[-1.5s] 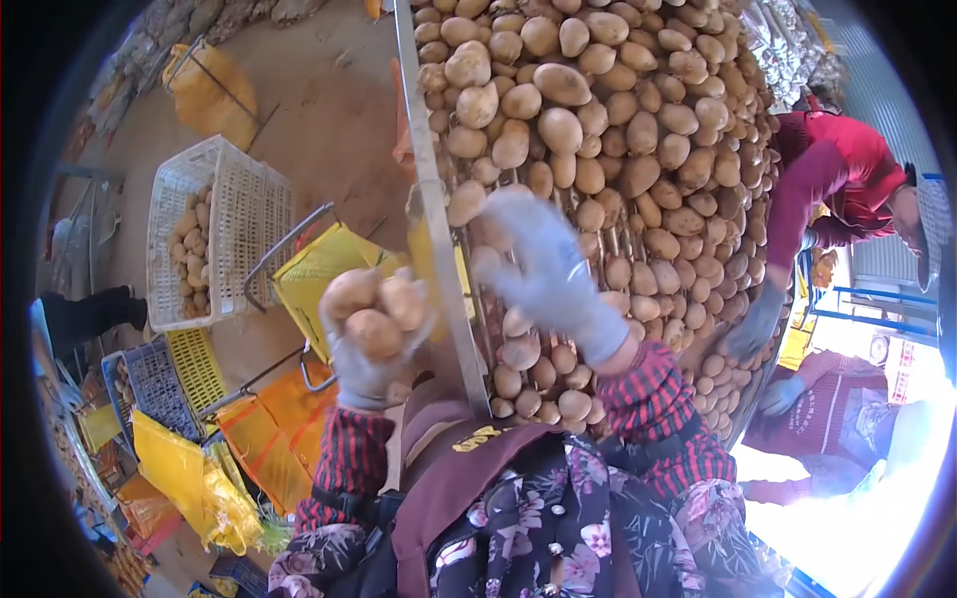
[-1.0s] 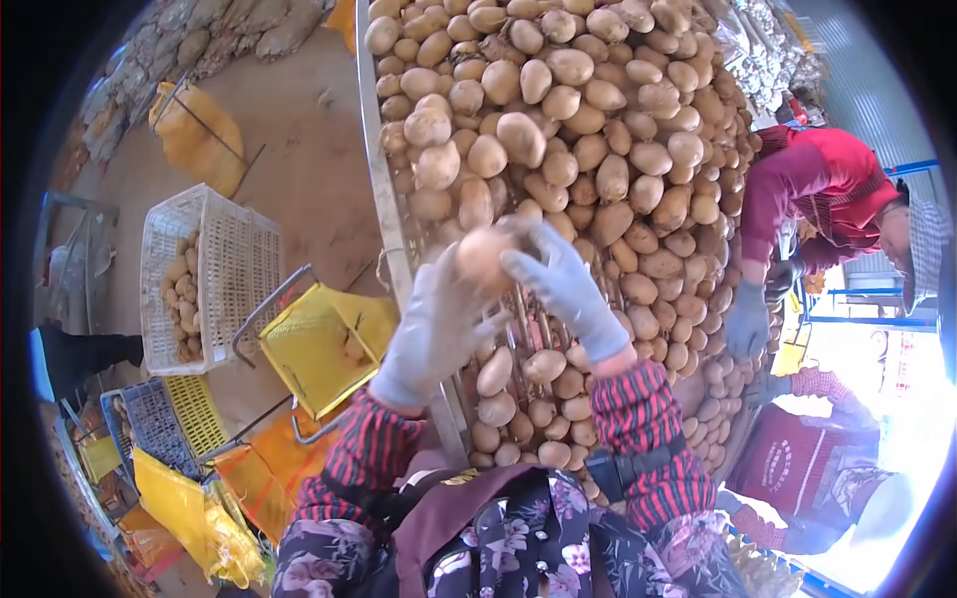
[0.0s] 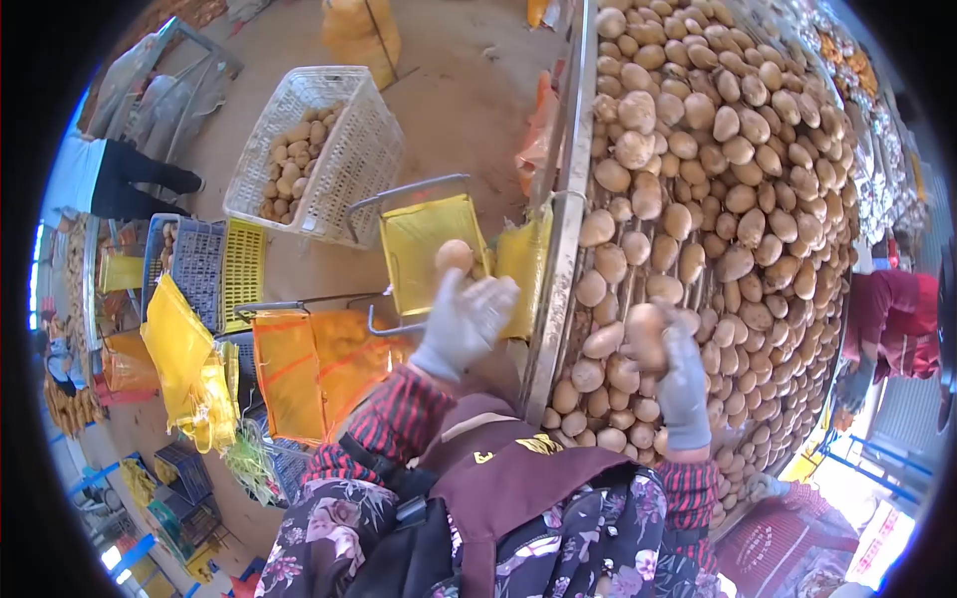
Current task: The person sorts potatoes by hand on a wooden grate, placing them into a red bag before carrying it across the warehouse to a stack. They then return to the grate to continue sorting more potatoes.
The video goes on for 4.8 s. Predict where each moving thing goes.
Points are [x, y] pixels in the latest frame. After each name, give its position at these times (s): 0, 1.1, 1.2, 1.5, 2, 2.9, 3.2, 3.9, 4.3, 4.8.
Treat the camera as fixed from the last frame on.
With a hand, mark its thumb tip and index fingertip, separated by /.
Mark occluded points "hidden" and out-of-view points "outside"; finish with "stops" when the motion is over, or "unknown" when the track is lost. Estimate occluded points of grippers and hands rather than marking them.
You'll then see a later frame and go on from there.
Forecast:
large brown potato: hidden hidden hidden hidden [688, 364] [672, 383] [585, 318] hidden hidden hidden
large tan potato: hidden hidden hidden hidden hidden hidden hidden hidden [650, 395] [598, 385]
left hand: [458, 266]/[498, 270] [738, 292]/[742, 247] [744, 287]/[740, 245] [717, 306]/[731, 278] [677, 379]/[695, 338] [682, 329]/[685, 361] [583, 284]/[603, 297] [642, 342]/[645, 327] [645, 354]/[675, 380] [596, 355]/[622, 355]
right hand: [676, 332]/[661, 307] [706, 401]/[722, 395] [737, 397]/[746, 397] [766, 260]/[776, 245] [707, 368]/[722, 353] [708, 390]/[711, 364] [699, 409]/[700, 393] [616, 395]/[640, 350] [682, 392]/[703, 364] [670, 369]/[672, 355]

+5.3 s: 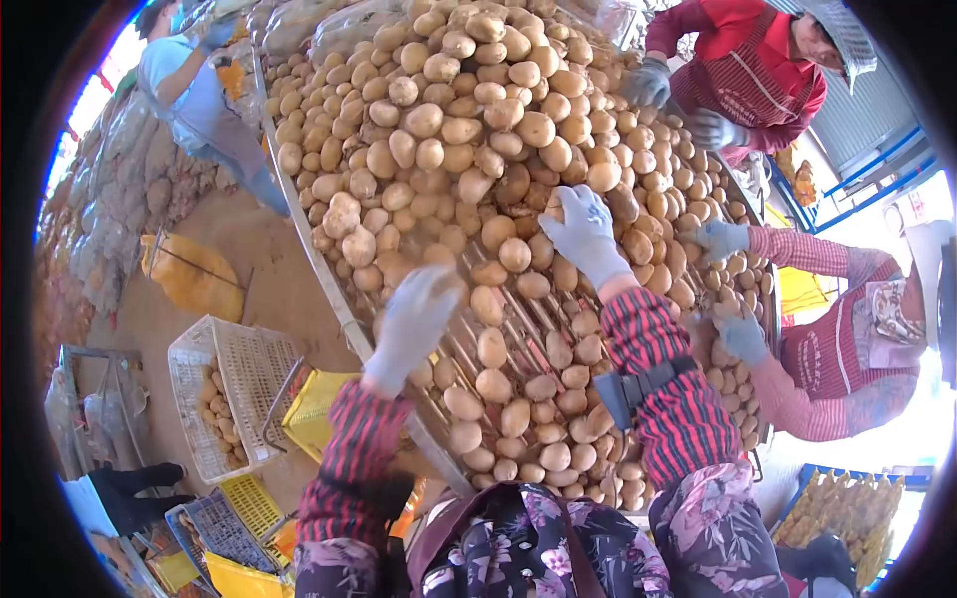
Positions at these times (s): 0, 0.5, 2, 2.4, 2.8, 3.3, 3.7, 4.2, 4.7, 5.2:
left hand: [449, 293]/[441, 271] [507, 217]/[491, 212] [450, 155]/[455, 146] [523, 193]/[518, 173] [485, 198]/[480, 191] [543, 209]/[538, 192] [496, 247]/[494, 232] [513, 255]/[508, 247] [485, 203]/[490, 197] [509, 208]/[526, 218]
right hand: [548, 221]/[559, 202] [549, 219]/[560, 202] [644, 167]/[649, 169] [579, 178]/[586, 161] [602, 190]/[603, 162] [588, 188]/[592, 178] [598, 219]/[599, 210] [562, 207]/[563, 191] [598, 209]/[607, 192] [535, 220]/[542, 208]

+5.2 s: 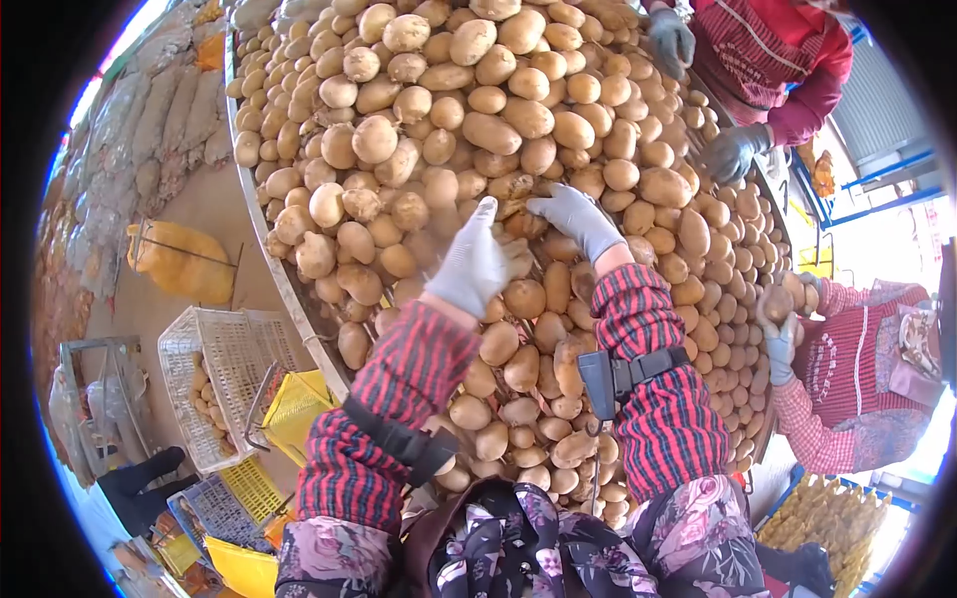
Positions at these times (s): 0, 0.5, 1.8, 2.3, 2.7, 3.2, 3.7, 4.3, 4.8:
rotten broken potato: [519, 218] [510, 207] [158, 421] hidden hidden hidden hidden hidden hidden
left hand: [490, 204]/[513, 213] [479, 194]/[492, 190] [177, 411]/[169, 363] [215, 504]/[218, 495] [260, 484]/[261, 473] [437, 404]/[425, 372] [524, 229]/[515, 197] [641, 368]/[652, 345] [562, 365]/[588, 369]
right hand: [526, 212]/[536, 195] [522, 204]/[536, 197] [194, 365]/[182, 331] [167, 427]/[169, 410] [388, 365]/[365, 366] [627, 440]/[631, 427] [608, 375]/[613, 367] [655, 373]/[673, 347] [651, 280]/[656, 256]

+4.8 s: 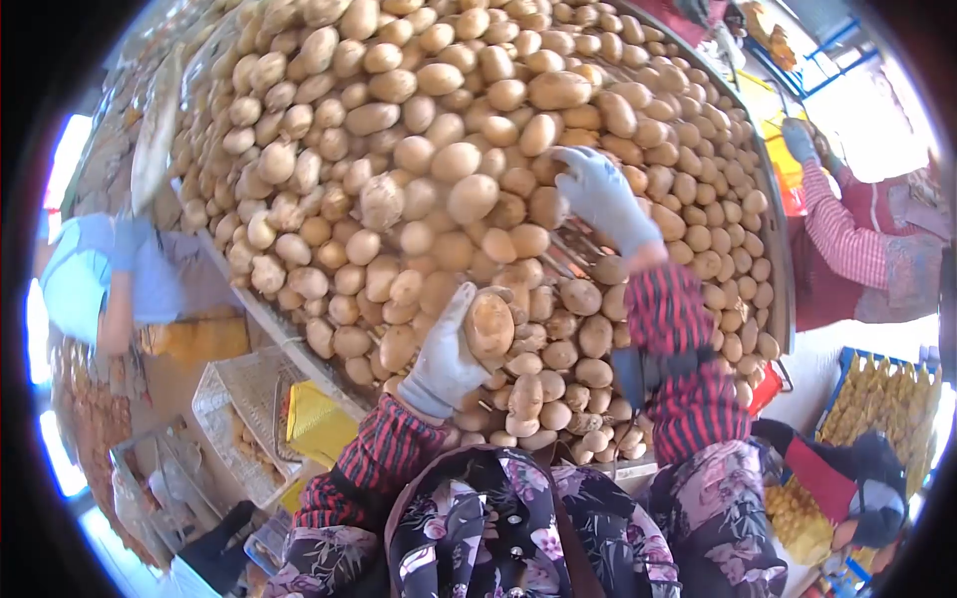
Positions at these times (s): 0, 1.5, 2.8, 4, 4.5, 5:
oval tan potato: [489, 324] [405, 359] hidden hidden hidden hidden
round brown potato: hidden [535, 320] [455, 454] [322, 443] hidden hidden
smooth oval potato: hidden hidden hidden [471, 196] [439, 325] [335, 386]
rough knobbly potato: [381, 200] [381, 200] [381, 200] [381, 200] [381, 200] [367, 220]
left hand: [469, 289]/[506, 287] [414, 384]/[403, 335] [443, 481]/[453, 424] [309, 437]/[312, 427] [438, 333]/[427, 287] [308, 376]/[332, 350]
right hand: [559, 180]/[559, 155] [563, 292]/[533, 288] [454, 430]/[444, 389] [475, 216]/[479, 171] [458, 295]/[458, 292] [358, 227]/[361, 189]

